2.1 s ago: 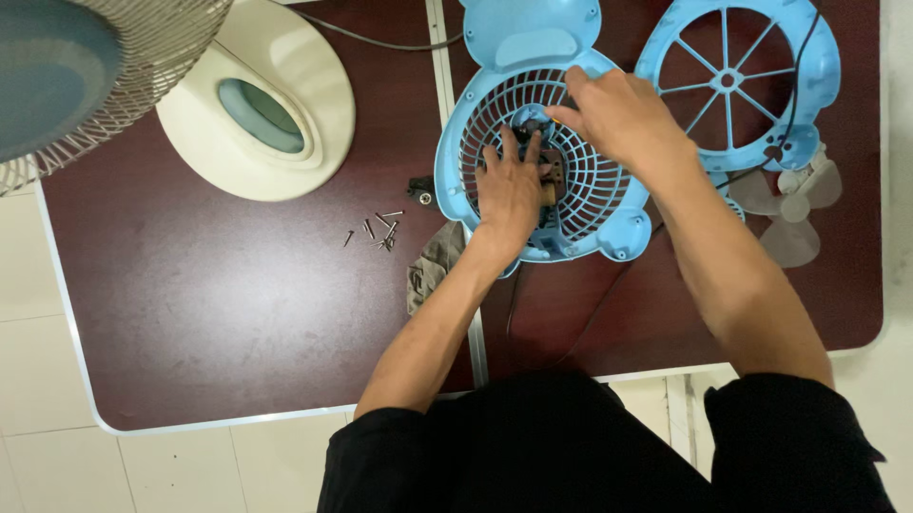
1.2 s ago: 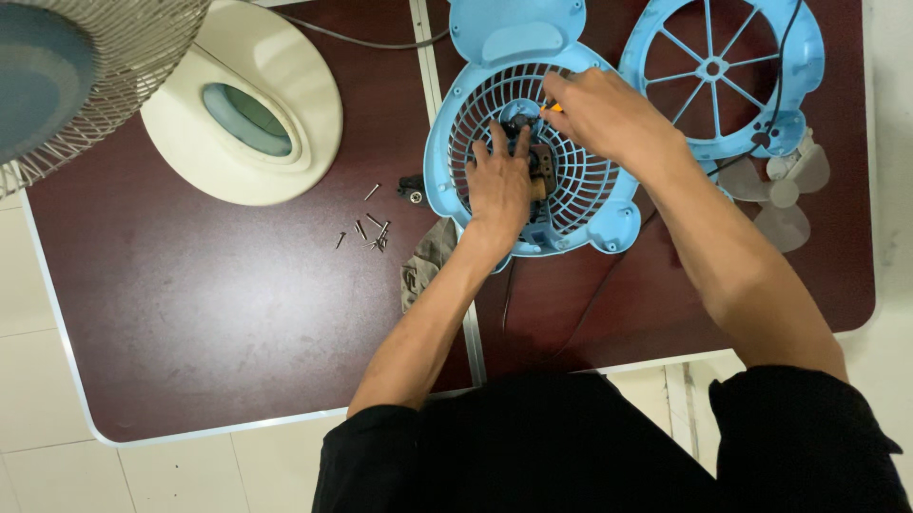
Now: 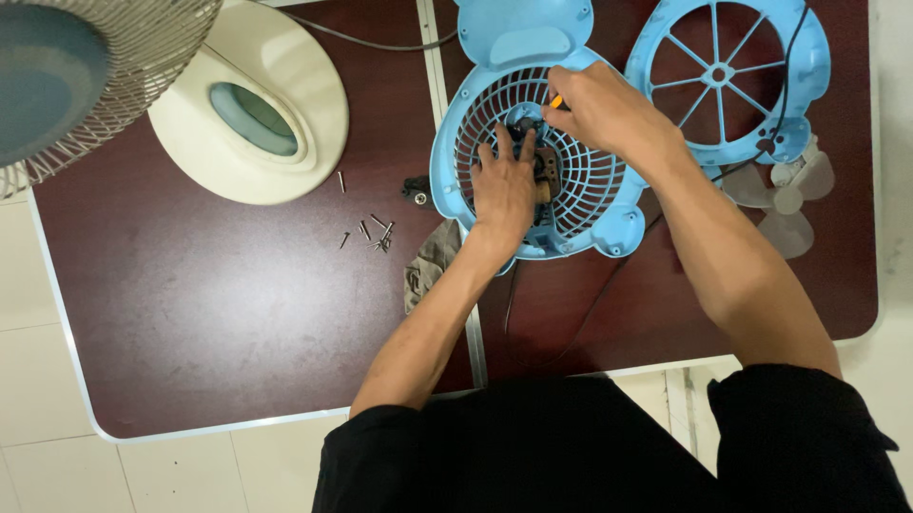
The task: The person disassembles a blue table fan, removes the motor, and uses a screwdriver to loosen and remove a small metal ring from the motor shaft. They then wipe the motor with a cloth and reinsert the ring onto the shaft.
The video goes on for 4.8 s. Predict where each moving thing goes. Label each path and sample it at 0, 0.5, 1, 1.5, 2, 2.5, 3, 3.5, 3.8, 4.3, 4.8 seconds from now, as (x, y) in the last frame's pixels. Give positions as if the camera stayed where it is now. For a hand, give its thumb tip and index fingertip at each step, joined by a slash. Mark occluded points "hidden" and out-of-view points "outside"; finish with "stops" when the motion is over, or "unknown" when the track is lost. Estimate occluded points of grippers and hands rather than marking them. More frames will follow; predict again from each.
orange and black screwdriver: (558, 101) (564, 96) (583, 110) (615, 115) (615, 123) (596, 122) (574, 132) (573, 131) (574, 131) (577, 126) (601, 138)
left hand: (520, 186)/(530, 127) (521, 185)/(530, 129) (523, 185)/(531, 130) (510, 171)/(511, 116) (526, 147)/(526, 129) (532, 146)/(533, 131) (526, 136)/(521, 123) (525, 136)/(522, 130) (517, 137)/(532, 122) (522, 140)/(533, 126) (532, 155)/(531, 138)
right hand: (542, 114)/(558, 95) (548, 110)/(563, 95) (560, 119)/(581, 99) (603, 99)/(619, 116) (601, 99)/(612, 108) (570, 119)/(583, 114) (559, 144)/(569, 131) (555, 146)/(564, 133) (556, 146)/(564, 136) (556, 131)/(575, 124) (579, 136)/(588, 120)

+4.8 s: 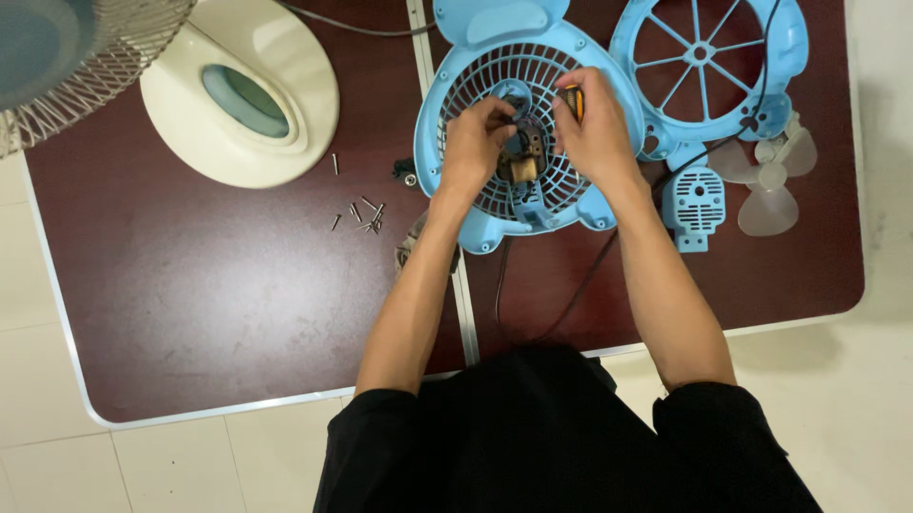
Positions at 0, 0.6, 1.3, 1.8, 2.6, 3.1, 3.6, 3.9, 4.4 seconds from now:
orange and black screwdriver: (573, 104) (567, 131) (560, 161) stops
left hand: (512, 129)/(510, 112) (500, 125)/(502, 103) (511, 145)/(478, 119) (510, 140)/(497, 135) (519, 147)/(506, 133) (522, 142)/(515, 138) (510, 138)/(507, 128) (510, 140)/(512, 113) (507, 140)/(520, 118)
right hand: (553, 105)/(561, 90) (537, 115)/(532, 106) (530, 122)/(535, 111) (527, 144)/(530, 121) (531, 143)/(541, 127) (548, 156)/(542, 134) (555, 151)/(546, 117) (561, 130)/(547, 108) (543, 132)/(537, 128)

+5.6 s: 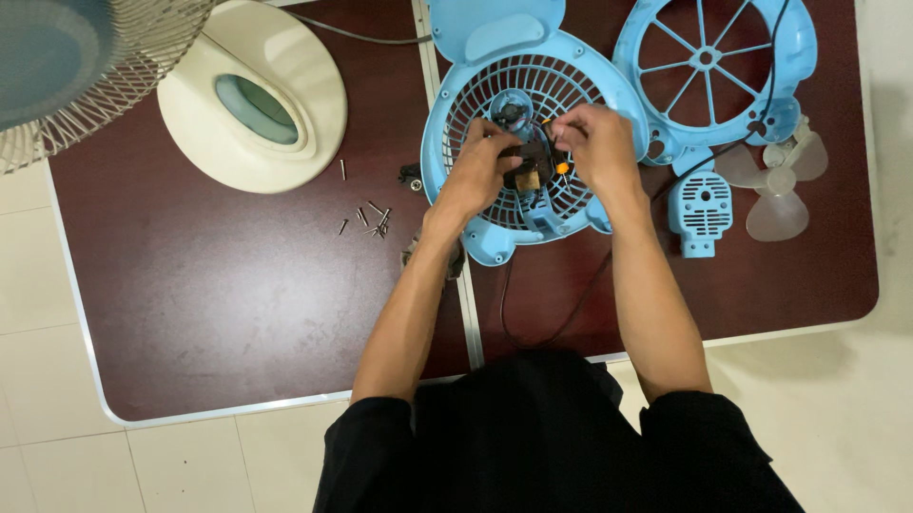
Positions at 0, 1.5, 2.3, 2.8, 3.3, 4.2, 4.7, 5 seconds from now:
small metal ring: hidden hidden (539, 113) (526, 123) stops
left hand: (516, 161)/(519, 142) (489, 141)/(506, 105) (514, 125)/(511, 115) (511, 132)/(517, 122) stops
right hand: (559, 127)/(558, 125) (536, 128)/(541, 115) (541, 119)/(544, 106) (534, 126)/(536, 118) (535, 127)/(534, 120) (532, 130)/(536, 123) stops

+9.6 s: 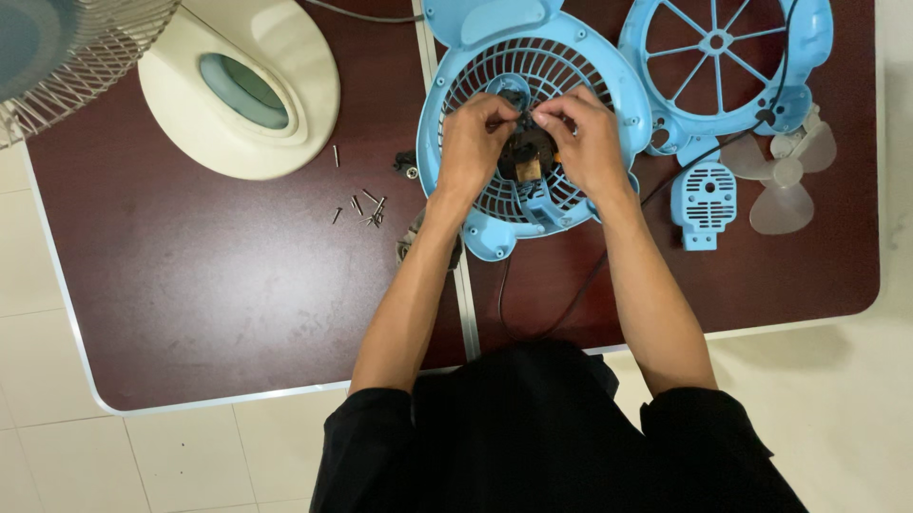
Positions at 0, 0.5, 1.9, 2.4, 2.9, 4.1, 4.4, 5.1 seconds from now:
right hand: (537, 118)/(538, 113) (535, 120)/(535, 112) (531, 128)/(541, 118) (530, 130)/(542, 119) (528, 132)/(536, 125) (529, 133)/(531, 121) (529, 133)/(533, 120) (527, 124)/(535, 87)

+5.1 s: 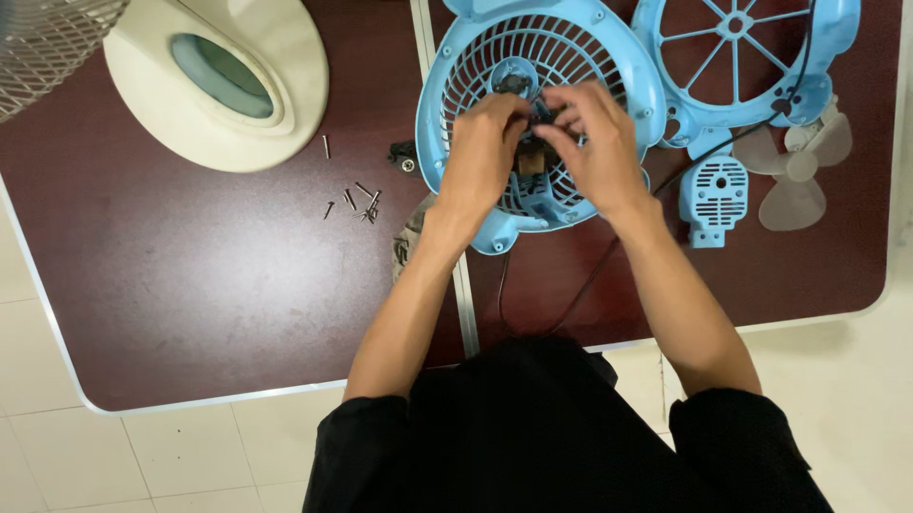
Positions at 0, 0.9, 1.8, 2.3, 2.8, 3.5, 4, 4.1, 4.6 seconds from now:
small metal ring: (531, 120) (524, 90) (511, 73) (516, 69) (515, 68) (514, 68) (516, 67) (515, 67) (518, 74)
left hand: (522, 121)/(525, 105) (503, 90)/(508, 77) (500, 72)/(501, 64) (496, 77)/(501, 65) (496, 78)/(503, 63) (503, 80)/(511, 62) (507, 88)/(509, 66) stops
right hand: (536, 131)/(546, 91) (536, 103)/(535, 97) (519, 84)/(525, 63) (526, 73)/(526, 61) (525, 75)/(527, 63) (523, 72)/(522, 59) (527, 76)/(524, 59) (529, 79)/(522, 61) (527, 86)/(531, 71)

